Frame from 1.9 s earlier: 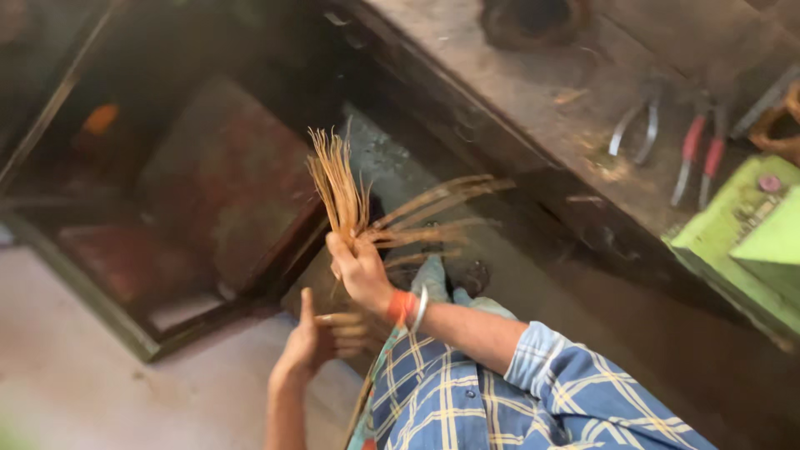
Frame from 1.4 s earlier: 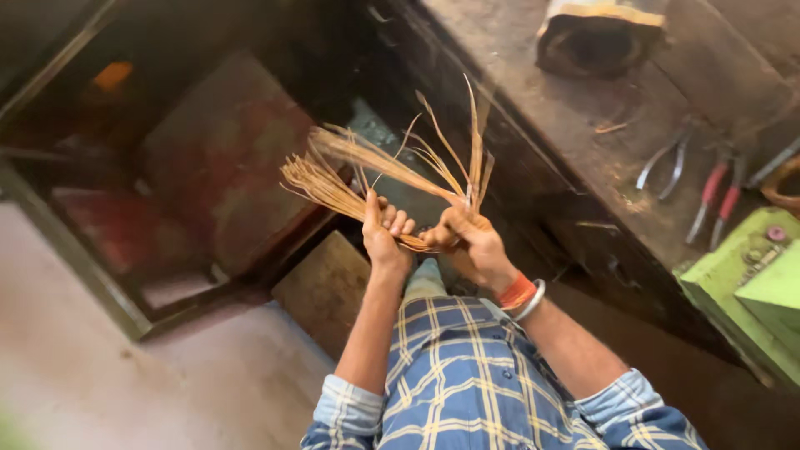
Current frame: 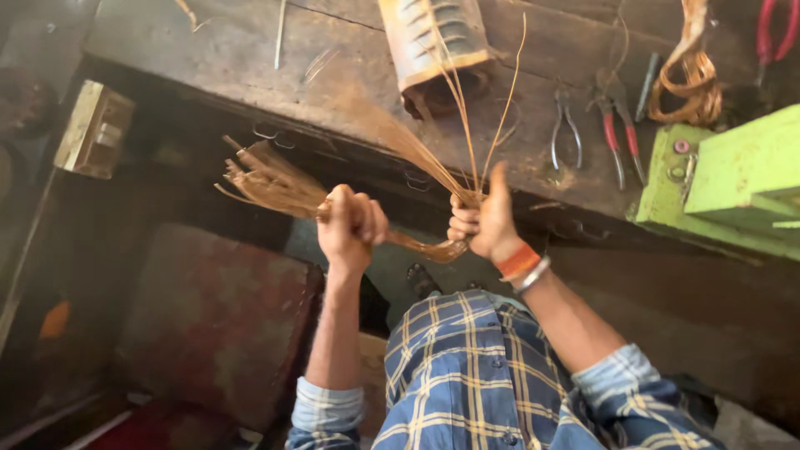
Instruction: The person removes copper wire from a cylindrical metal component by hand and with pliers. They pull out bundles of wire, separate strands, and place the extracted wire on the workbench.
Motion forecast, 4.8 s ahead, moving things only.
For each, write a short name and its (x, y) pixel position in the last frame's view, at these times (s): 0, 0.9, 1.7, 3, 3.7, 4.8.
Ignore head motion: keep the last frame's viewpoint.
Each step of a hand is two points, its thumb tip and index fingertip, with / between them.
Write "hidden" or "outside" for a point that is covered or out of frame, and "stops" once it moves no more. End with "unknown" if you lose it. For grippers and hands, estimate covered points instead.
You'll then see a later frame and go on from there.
bundle of copper wire strands: (419, 244) (450, 184) (396, 210) (483, 239) hidden hidden
left hand: (338, 194)/(353, 221) (444, 123)/(431, 107) (364, 149)/(335, 111) (452, 184)/(421, 145) (419, 157)/(405, 128) (440, 104)/(459, 53)
right hand: (506, 162)/(462, 205) (484, 188)/(484, 207) (418, 255)/(420, 236) (516, 283)/(534, 256) (765, 333)/(771, 326) (565, 303)/(565, 298)

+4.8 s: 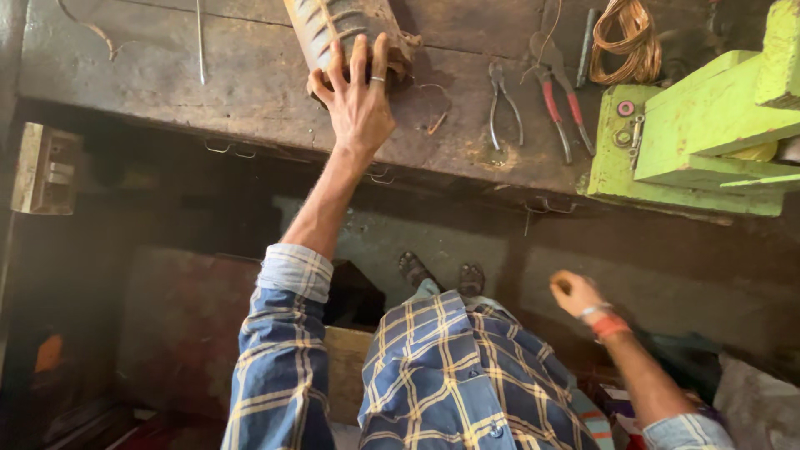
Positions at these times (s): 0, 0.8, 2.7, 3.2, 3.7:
cylindrical ribbed metal motor housing: (348, 27) (362, 14) hidden (371, 45) (382, 50)
right hand: (547, 282)/(548, 276) (437, 126)/(426, 118) (413, 68)/(395, 84) (422, 103)/(406, 101) (415, 85)/(403, 79)

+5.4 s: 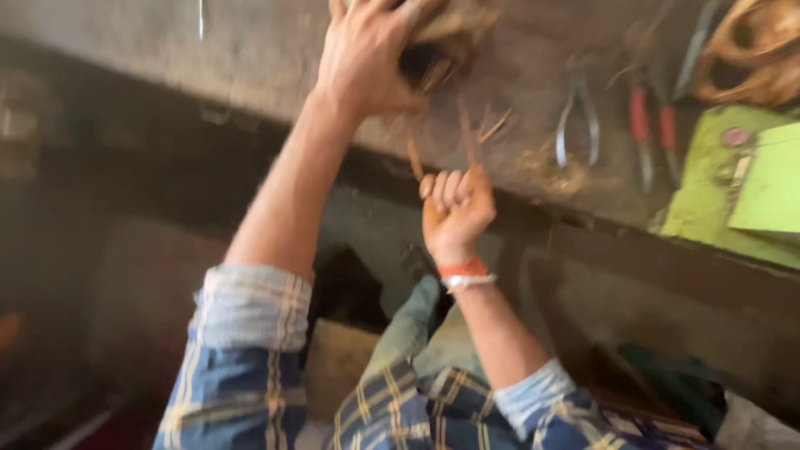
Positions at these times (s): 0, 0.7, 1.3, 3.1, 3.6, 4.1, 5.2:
cylindrical ribbed metal motor housing: (425, 27) (443, 39) (433, 15) hidden (448, 29) (442, 25) (437, 21)
bundle of copper wire strands: (448, 169) (589, 379) hidden (576, 349) (555, 268) (432, 145) (428, 138)
left hand: (424, 97)/outside (427, 99)/(437, 25) (424, 101)/(455, 8) unknown
right hand: (482, 162)/(469, 198) (633, 419)/(626, 444) (479, 144)/(471, 148) (625, 392)/(619, 411) (586, 259)/(576, 285) (460, 96)/(451, 112) (448, 101)/(452, 92)

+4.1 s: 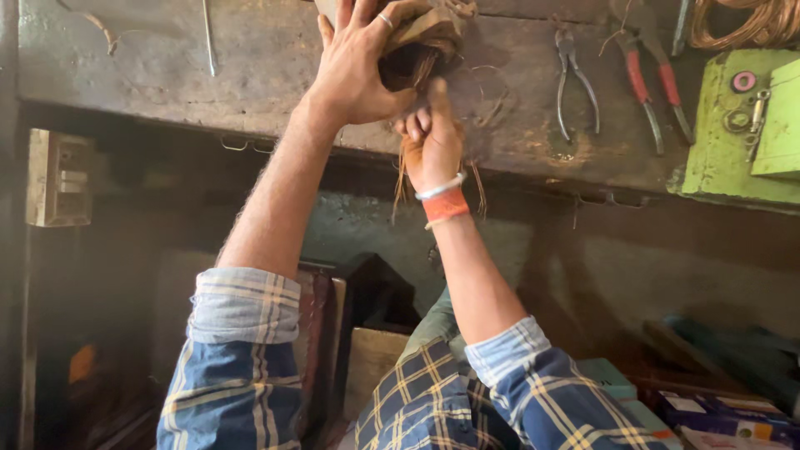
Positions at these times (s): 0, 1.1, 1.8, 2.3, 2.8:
cylindrical ribbed metal motor housing: (406, 27) (400, 26) (403, 9) (406, 27) (399, 21)
bundle of copper wire strands: (422, 144) (421, 139) (421, 125) (409, 137) (462, 180)
left hand: (414, 89)/(423, 7) (428, 93)/(417, 5) (410, 72)/(418, 3) (419, 83)/(410, 3) (418, 88)/(419, 0)
right hand: (441, 92)/(435, 109) (435, 100)/(437, 91) (430, 75)/(422, 66) (443, 65)/(428, 80) (495, 171)/(488, 198)

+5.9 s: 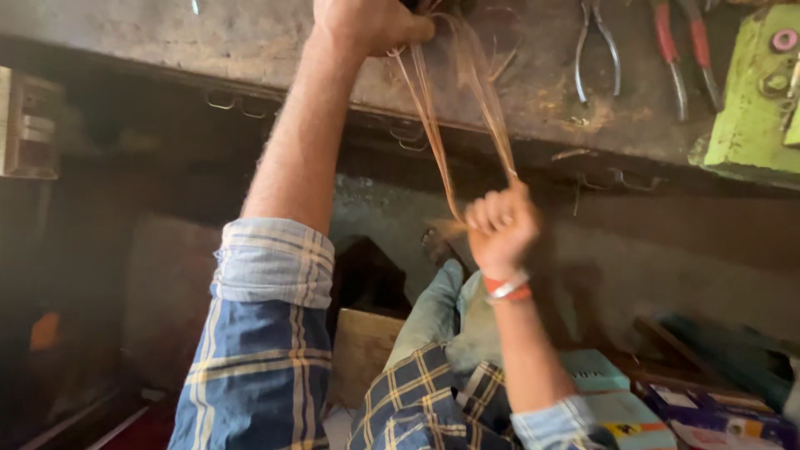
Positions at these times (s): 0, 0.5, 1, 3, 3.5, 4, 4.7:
cylindrical ribbed metal motor housing: hidden hidden outside outside outside outside (315, 89)
bundle of copper wire strands: (478, 181) (736, 361) (543, 199) (400, 70) (454, 139) (568, 237) (363, 303)
right hand: (525, 181)/(511, 214) (778, 400)/(769, 429) (560, 183)/(551, 200) outside/(441, 1) (485, 119)/(468, 156) (591, 259)/(570, 288) (345, 336)/(369, 333)

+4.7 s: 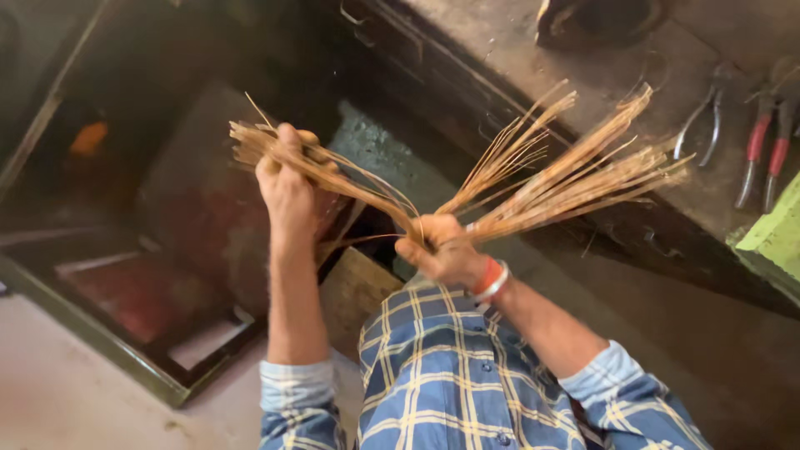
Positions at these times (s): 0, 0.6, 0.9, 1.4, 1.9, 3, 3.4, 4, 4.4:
cylindrical ribbed metal motor housing: (600, 18) (600, 18) (600, 18) (600, 18) (600, 18) (600, 18) (600, 18) (600, 18) outside
bundle of copper wire strands: (431, 225) (361, 156) (391, 133) (432, 172) (453, 168) (521, 201) (542, 177) (594, 411) hidden
left hand: (285, 133)/(312, 143) (342, 130)/(383, 128) (346, 105)/(365, 95) (425, 137)/(433, 129) (472, 144)/(461, 107) (562, 168)/(556, 112) (583, 163)/(583, 114) (550, 6)/outside (543, 17)/outside
right hand: (401, 248)/(418, 255) (310, 185)/(351, 186) (387, 136)/(413, 160) (478, 113)/(469, 151) (472, 198)/(476, 216) (509, 264)/(498, 231) (522, 216)/(534, 221) (607, 420)/(638, 428) (717, 365)/(738, 376)

